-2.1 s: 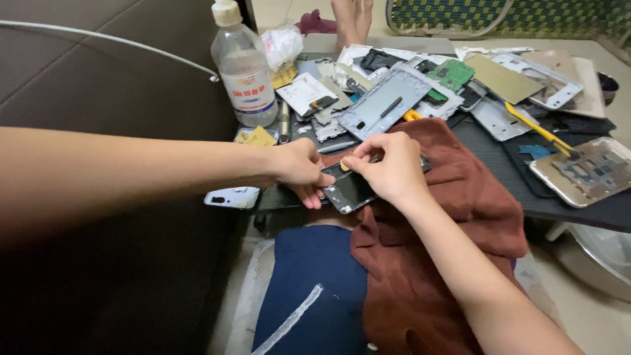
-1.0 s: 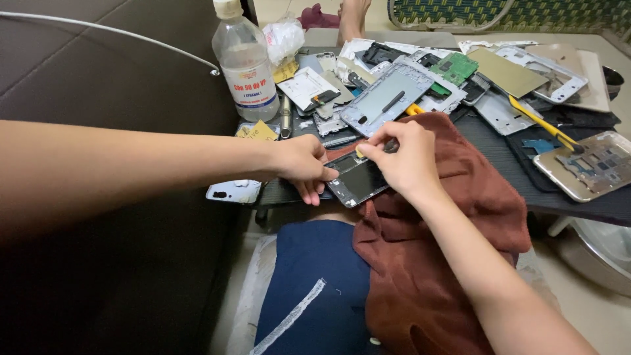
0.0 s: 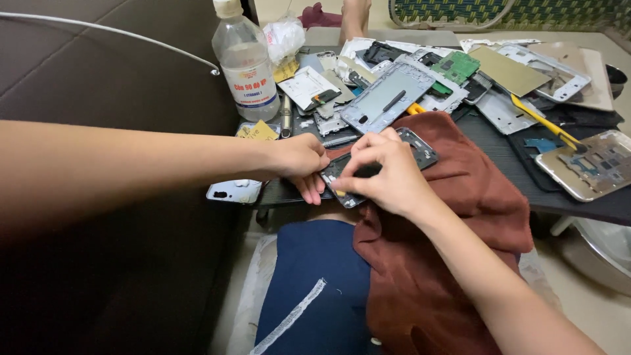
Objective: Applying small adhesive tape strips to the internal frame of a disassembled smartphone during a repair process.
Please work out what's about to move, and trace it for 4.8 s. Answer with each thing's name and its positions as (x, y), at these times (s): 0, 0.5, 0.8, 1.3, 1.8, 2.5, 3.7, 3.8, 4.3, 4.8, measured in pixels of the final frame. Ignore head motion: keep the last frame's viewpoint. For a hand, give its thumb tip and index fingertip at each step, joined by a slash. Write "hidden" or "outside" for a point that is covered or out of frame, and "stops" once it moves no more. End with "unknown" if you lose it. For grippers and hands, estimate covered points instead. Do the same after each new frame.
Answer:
black smartphone inner frame: (379, 168) (378, 167) (378, 166) (376, 168) (381, 171) (372, 156) (372, 161) stops
small yellow tape piece: (340, 191) (331, 184) (337, 164) (373, 148) (423, 129) (404, 130) (397, 159) (399, 162) (405, 160) (403, 158)
right hand: (336, 185)/(342, 181) (331, 179)/(334, 175) (338, 157)/(342, 155) (373, 143)/(378, 144) (424, 119)/(434, 121) (405, 127)/(413, 119) (399, 158)/(408, 149) stops

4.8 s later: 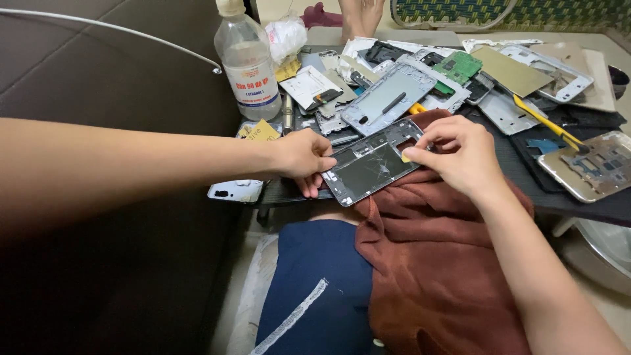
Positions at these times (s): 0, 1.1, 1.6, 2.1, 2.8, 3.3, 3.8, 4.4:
black smartphone inner frame: (377, 161) (401, 147) (396, 158) stops
small yellow tape piece: (406, 157) (442, 122) (386, 146) (357, 158) (380, 153) (381, 153) (385, 153) (386, 154)
left hand: (334, 161)/(328, 171) (351, 143)/(339, 157) (342, 155)/(339, 181) (339, 157)/(339, 178) (306, 175)/(297, 188) (290, 184)/(278, 197) (306, 185)/(294, 194) (290, 176)/(284, 186)
right hand: (406, 154)/(416, 148) (441, 121)/(457, 133) (382, 139)/(392, 140) (360, 159)/(368, 155) (380, 152)/(392, 151) (383, 150)/(393, 148) (388, 150)/(397, 149) (392, 150)/(400, 150)

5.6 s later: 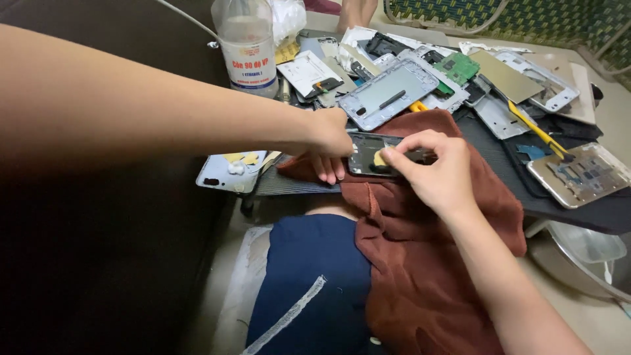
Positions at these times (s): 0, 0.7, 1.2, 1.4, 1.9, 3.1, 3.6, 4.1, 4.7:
small yellow tape piece: (380, 158) (370, 164) (373, 164) (374, 164) (408, 151) stops
left hand: (353, 151)/(342, 174) (359, 157)/(345, 178) (356, 155)/(343, 178) (354, 152)/(341, 177) (323, 156)/(308, 171) (321, 162)/(298, 162) (311, 171)/(286, 168) (306, 166)/(282, 169) (316, 163)/(286, 169)
right hand: (388, 155)/(393, 150) (370, 161)/(380, 161) (374, 162)/(383, 160) (376, 162)/(385, 160) (412, 150)/(422, 145) stops

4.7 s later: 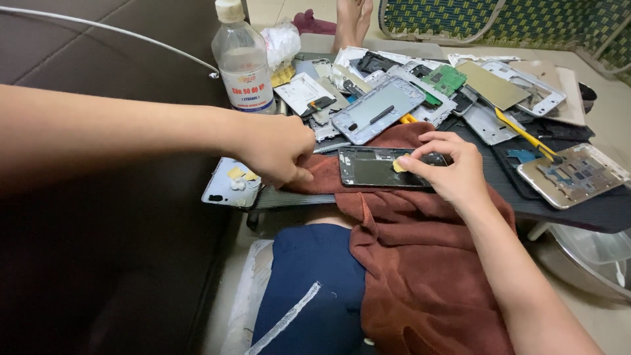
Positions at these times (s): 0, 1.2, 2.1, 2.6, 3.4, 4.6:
small yellow tape piece: (399, 165) (372, 169) (377, 164) (364, 172) (390, 167) (388, 172)
left hand: (310, 178)/(282, 185) (327, 176)/(312, 178) (336, 170)/(322, 183) (347, 167)/(340, 179) stops
right hand: (399, 163)/(410, 157) (372, 172)/(379, 167) (377, 168)/(385, 162) (363, 174)/(371, 168) (394, 166)/(400, 162) (393, 168)/(400, 162)

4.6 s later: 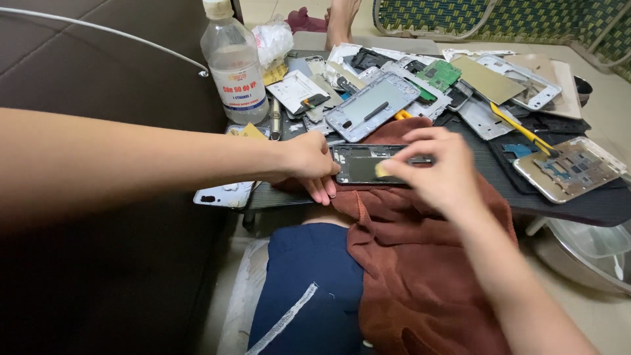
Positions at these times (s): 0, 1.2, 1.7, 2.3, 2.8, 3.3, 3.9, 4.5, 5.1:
small yellow tape piece: (382, 170) (410, 159) (412, 154) (363, 163) (350, 181) (343, 175) (346, 169) (424, 155) (411, 154)
left hand: (339, 169)/(334, 181) (316, 185)/(302, 195) (326, 172)/(314, 184) (336, 167)/(331, 186) (335, 169)/(335, 185) (334, 167)/(335, 182) (335, 170)/(333, 183) (336, 170)/(334, 181) (344, 171)/(337, 184)
right hand: (387, 165)/(393, 160) (409, 158)/(417, 151) (413, 148)/(422, 144) (363, 163)/(367, 158) (348, 178)/(349, 166) (341, 175)/(343, 166) (342, 165)/(345, 159) (425, 152)/(427, 147) (414, 154)/(417, 153)

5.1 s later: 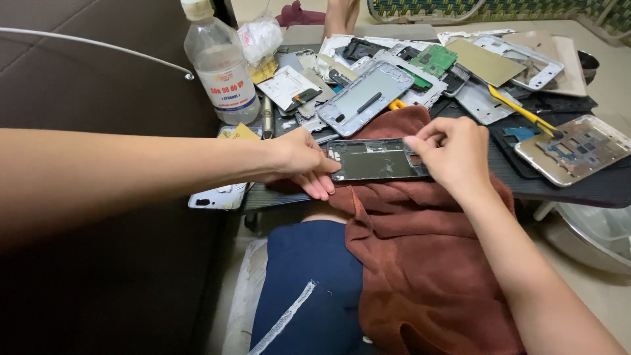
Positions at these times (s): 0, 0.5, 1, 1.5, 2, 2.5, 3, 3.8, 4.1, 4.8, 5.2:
black smartphone inner frame: (387, 160) (389, 159) (395, 170) (376, 148) stops
small yellow tape piece: (408, 144) (434, 151) (429, 144) (414, 144) (415, 144) (428, 139) (418, 144) (414, 149) (415, 147) (428, 137) (418, 144)
left hand: (339, 167)/(332, 180) (342, 168)/(333, 183) (348, 187)/(359, 171) (328, 172)/(321, 140) (328, 171)/(320, 140) (329, 172)/(322, 138) (333, 168)/(334, 158) stops
right hand: (411, 144)/(415, 143) (435, 146)/(442, 153) (428, 140)/(438, 145) (413, 147)/(421, 150) (420, 149)/(424, 148) (425, 141)/(441, 147) (419, 151)/(427, 146) (416, 161)/(426, 155) (417, 160)/(427, 152) (425, 146)/(435, 144) (420, 156)/(431, 151)

